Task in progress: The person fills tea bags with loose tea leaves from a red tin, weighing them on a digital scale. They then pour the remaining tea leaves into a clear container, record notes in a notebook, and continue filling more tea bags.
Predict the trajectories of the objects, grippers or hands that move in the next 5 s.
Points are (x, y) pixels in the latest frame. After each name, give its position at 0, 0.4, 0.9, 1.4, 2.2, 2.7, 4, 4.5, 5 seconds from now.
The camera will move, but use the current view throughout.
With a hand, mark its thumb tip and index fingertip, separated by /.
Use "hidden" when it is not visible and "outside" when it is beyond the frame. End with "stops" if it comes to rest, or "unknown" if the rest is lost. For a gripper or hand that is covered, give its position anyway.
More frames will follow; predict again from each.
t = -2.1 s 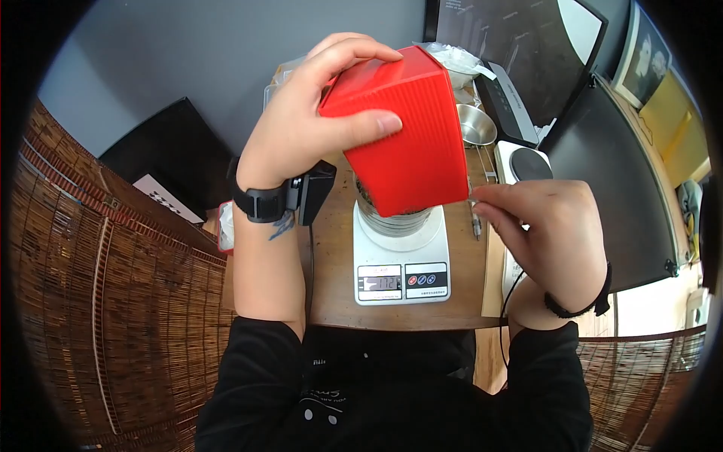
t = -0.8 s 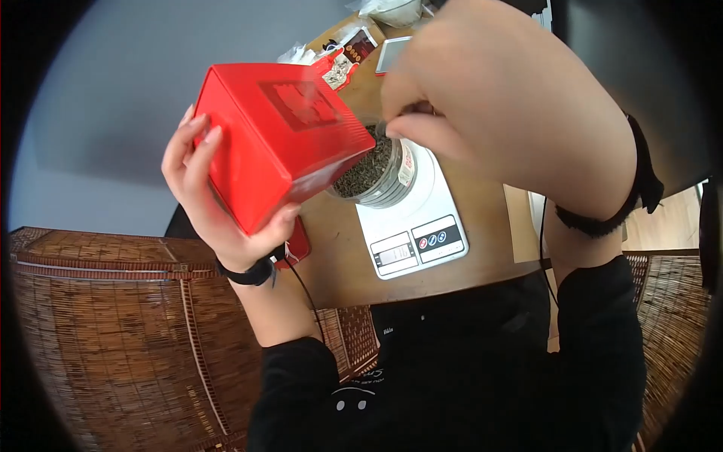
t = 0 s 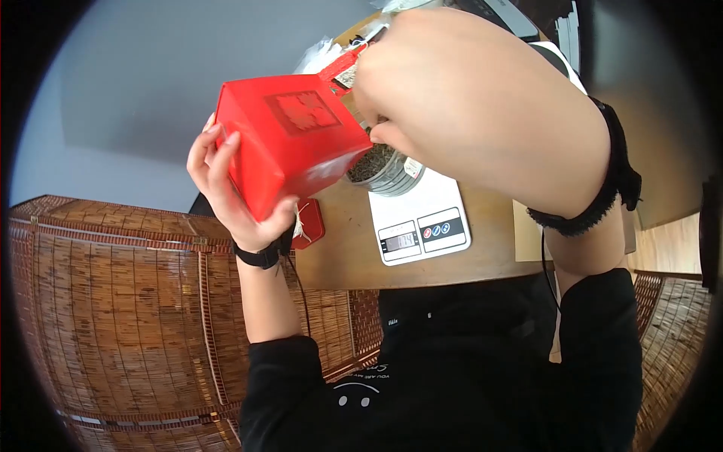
red rectangular tea tin: (288, 138) (257, 138) (266, 131) (283, 93) (272, 136) (317, 138) (276, 147) (271, 144) (265, 146)
long metal spoon: (357, 107) (354, 106) (300, 85) outside (377, 104) (396, 88) (364, 108) (310, 124) (319, 136)
left hand: (305, 194)/(237, 132) (195, 185)/(212, 140) (230, 147)/(252, 111) (206, 140)/(223, 99) (262, 188)/(245, 105) (338, 201)/(322, 128) (201, 212)/(215, 160) (198, 203)/(221, 150) (195, 176)/(223, 133)
right hand: (390, 112)/(372, 93) (379, 110)/(382, 96) (371, 79)/(355, 53) unknown

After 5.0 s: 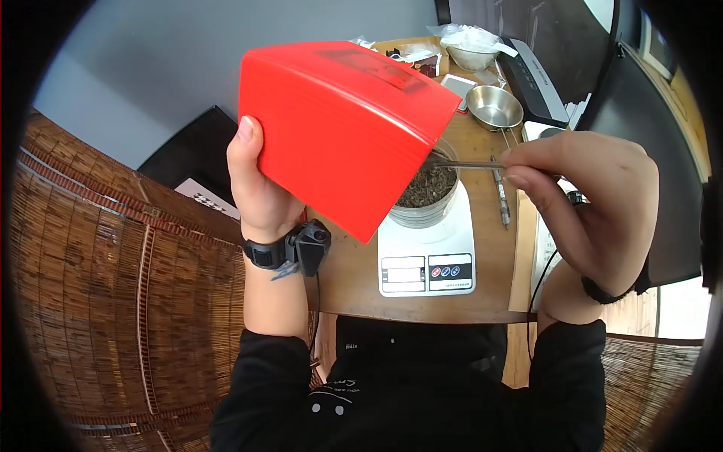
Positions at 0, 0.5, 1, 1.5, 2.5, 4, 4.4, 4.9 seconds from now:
red rectangular tea tin: (345, 130) (341, 125) (339, 123) (391, 153) (315, 122) (383, 146) (376, 136) (371, 141)
long metal spoon: (474, 165) (465, 160) (469, 135) (490, 157) (503, 128) (437, 120) (425, 138) (435, 152)
left hand: (224, 126)/(288, 86) (231, 107)/(291, 74) (253, 104)/(303, 78) (364, 207)/(340, 100) (214, 148)/(255, 102) (269, 147)/(323, 111) (259, 158)/(325, 110) (276, 157)/(331, 115)
right hand: (512, 175)/(519, 161) (521, 166)/(525, 156) (538, 155)/(542, 141) (558, 176)/(562, 163) (616, 180)/(616, 157) (425, 183)/(407, 158) (419, 188)/(406, 162) (426, 156)/(415, 118)

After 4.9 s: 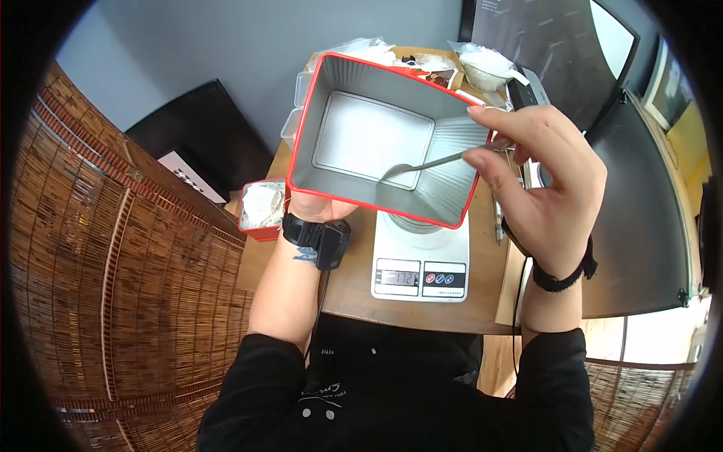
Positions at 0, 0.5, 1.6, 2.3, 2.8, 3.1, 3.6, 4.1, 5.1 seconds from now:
red rectangular tea tin: (386, 138) (379, 129) (434, 114) (422, 113) stops
long metal spoon: (438, 162) (438, 95) stops
left hand: (297, 132)/(359, 102) (291, 133)/(357, 104) (371, 136)/(386, 138) (358, 156)/(356, 154) (370, 179)/(366, 172) (368, 173)/(367, 176) (368, 153)/(363, 153) (399, 162)/(404, 155) (370, 177)/(366, 173)
right hand: (472, 157)/(477, 118) (429, 233)/(464, 64) (443, 139)/(466, 82) (482, 153)/(483, 153) (482, 161)/(486, 155) (481, 162)/(486, 159) (502, 137)/(502, 135) (455, 164)/(452, 154) (500, 148)/(499, 150)

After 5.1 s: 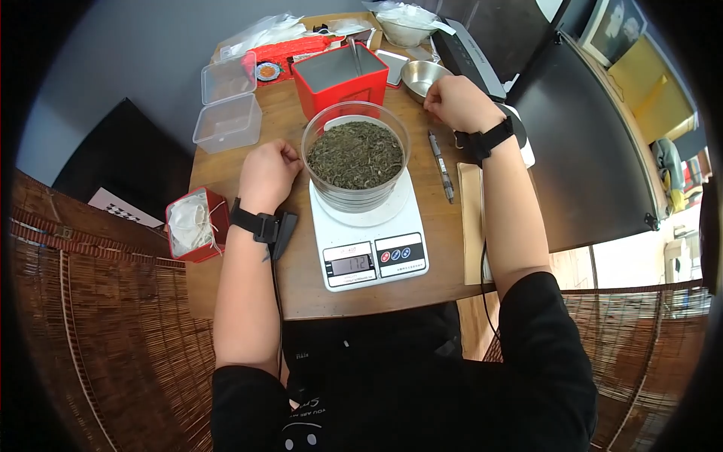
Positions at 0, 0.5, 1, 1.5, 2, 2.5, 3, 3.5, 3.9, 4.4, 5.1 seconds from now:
left hand: (296, 162)/(290, 159) (288, 157)/(286, 155) (291, 163)/(288, 155) (279, 149)/(280, 150) (275, 167)/(276, 163) (279, 169)/(275, 168) (274, 113)/(272, 112) (341, 128)/(343, 118) (326, 129)/(323, 120) (268, 240)/(263, 230) (274, 236)/(274, 232)
right hand: (434, 103)/(432, 104) (435, 109)/(434, 103) (443, 98)/(440, 87) (461, 103)/(452, 84) (475, 112)/(466, 87) (475, 115)/(460, 87) (499, 123)/(484, 93) (521, 140)/(508, 110) (528, 130)/(513, 103) (518, 130)/(504, 104) (525, 133)/(509, 108)

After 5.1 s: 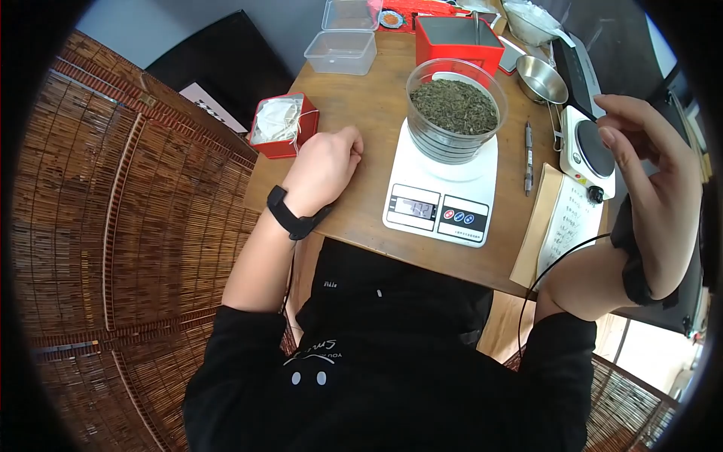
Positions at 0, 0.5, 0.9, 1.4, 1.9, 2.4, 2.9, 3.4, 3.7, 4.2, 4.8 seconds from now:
round clear container of tea leaves: (454, 111) (454, 111) (454, 111) (454, 111) (456, 112) (454, 109) (444, 77) (418, 62) (397, 55) (409, 58) (397, 53)
left hand: (353, 156)/(354, 153) (354, 161)/(354, 160) (373, 69)/(371, 65) (441, 84)/(440, 71) (424, 82)/(429, 63) (432, 152)/(435, 58) (350, 43)/(437, 40) (332, 42)/(426, 37) (326, 43)/(412, 28) (323, 43)/(410, 29) (328, 40)/(406, 32)
right hand: (611, 132)/(601, 103) (602, 143)/(596, 108) (597, 142)/(591, 106) (572, 131)/(571, 97) (493, 137)/(487, 44) (467, 149)/(441, 41) (446, 140)/outside (529, 69)/outside (546, 63)/outside (564, 70)/outside (568, 74)/(587, 9)

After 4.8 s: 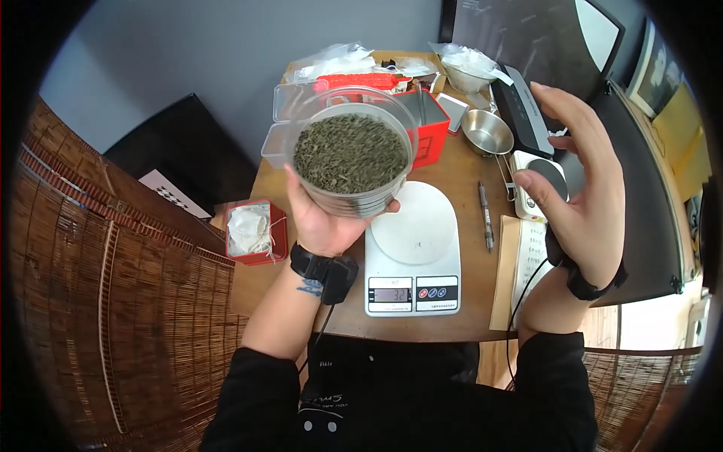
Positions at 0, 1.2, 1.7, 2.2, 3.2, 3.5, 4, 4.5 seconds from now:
round clear container of tea leaves: (351, 153) (363, 160) (365, 160) (361, 159) (343, 153) (334, 156) (354, 164) (400, 187)
left hand: (287, 156)/(357, 131) (285, 159)/(361, 132) (291, 156)/(364, 131) (283, 155)/(360, 130) (281, 158)/(352, 128) (269, 162)/(346, 125) (280, 164)/(358, 135) (318, 165)/(389, 146)
right hand: (517, 170)/(537, 91) (553, 149)/(545, 102) (559, 155)/(551, 109) (537, 166)/(527, 123) (445, 200)/(445, 193) (427, 211)/(422, 203) (419, 210)/(413, 208) (445, 183)/(436, 175)

